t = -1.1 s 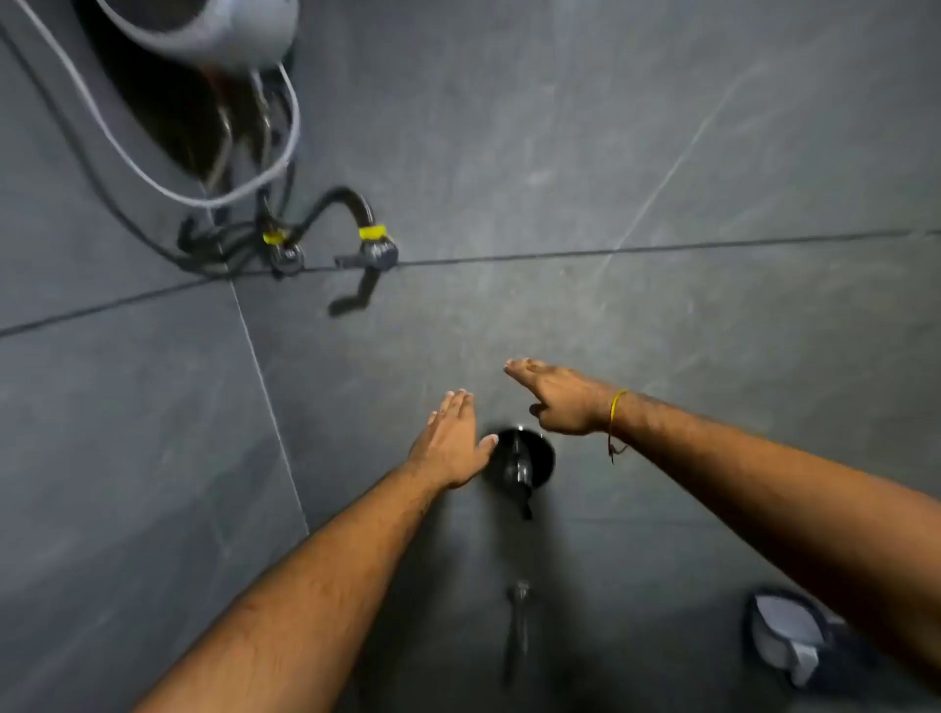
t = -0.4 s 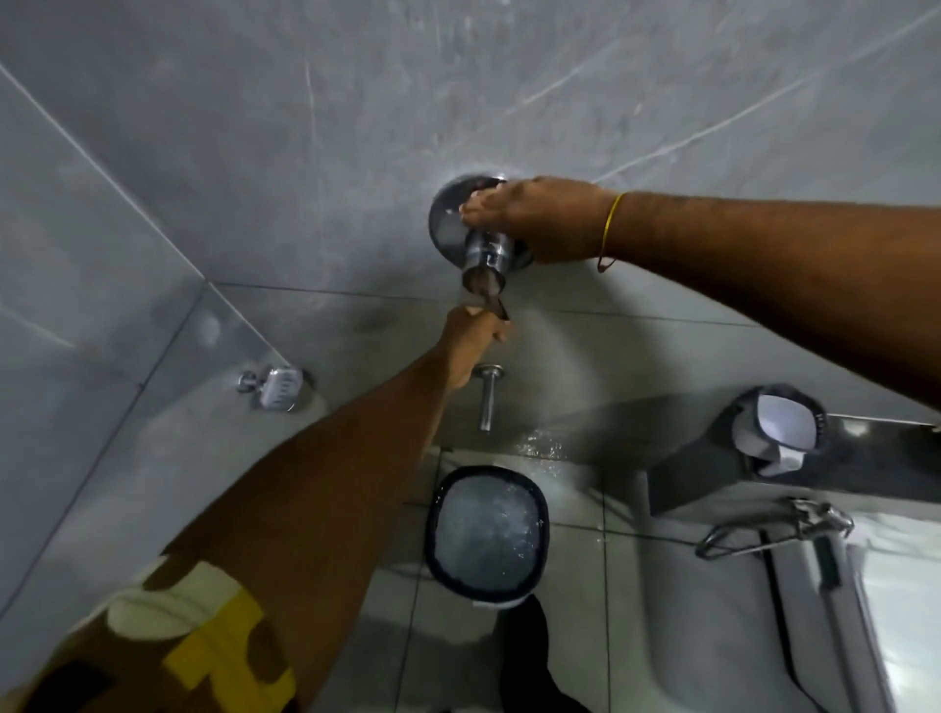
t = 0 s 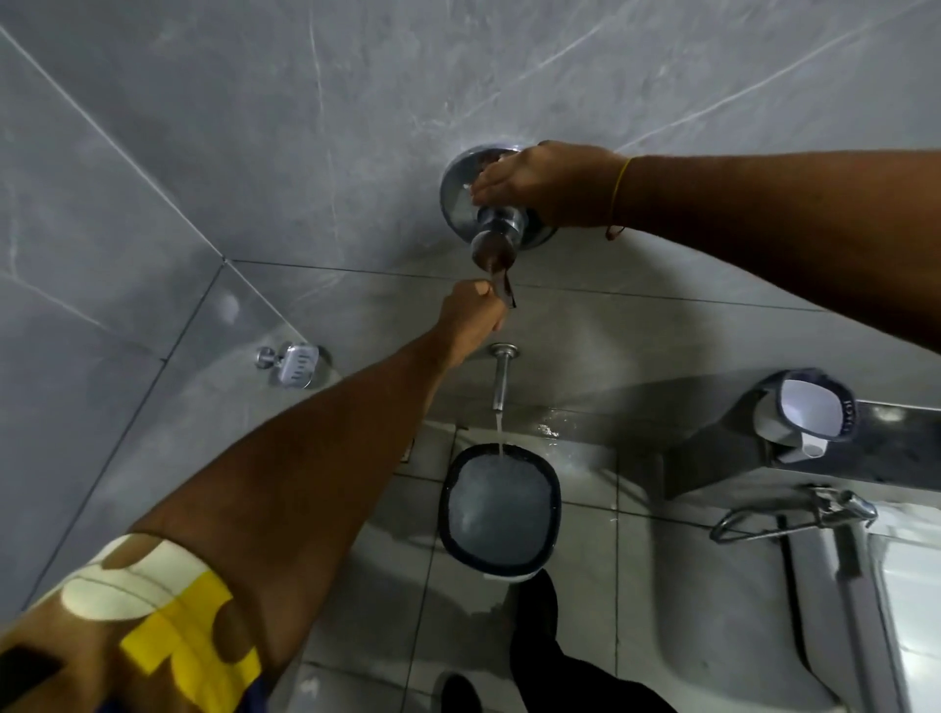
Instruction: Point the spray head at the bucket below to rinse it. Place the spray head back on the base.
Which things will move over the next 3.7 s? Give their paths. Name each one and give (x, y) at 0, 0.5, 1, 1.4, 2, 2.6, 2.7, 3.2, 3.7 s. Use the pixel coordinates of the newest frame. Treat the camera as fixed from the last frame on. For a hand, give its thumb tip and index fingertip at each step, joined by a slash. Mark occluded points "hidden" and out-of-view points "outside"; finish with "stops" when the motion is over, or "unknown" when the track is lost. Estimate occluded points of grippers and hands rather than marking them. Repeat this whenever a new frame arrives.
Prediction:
left hand: (494, 318)/(503, 316) (496, 321)/(496, 306) (517, 313)/(493, 270) (523, 315)/(486, 270) (526, 319)/(483, 272) (527, 322)/(483, 271) (527, 321)/(483, 270) (521, 323)/(484, 267) (354, 207)/(279, 87)
right hand: (525, 207)/(478, 198) (518, 203)/(477, 201) (512, 206)/(476, 202) (512, 208)/(471, 194) (516, 218)/(484, 200) (490, 200)/(495, 201) (496, 206)/(497, 203) (498, 198)/(493, 186) (530, 81)/outside

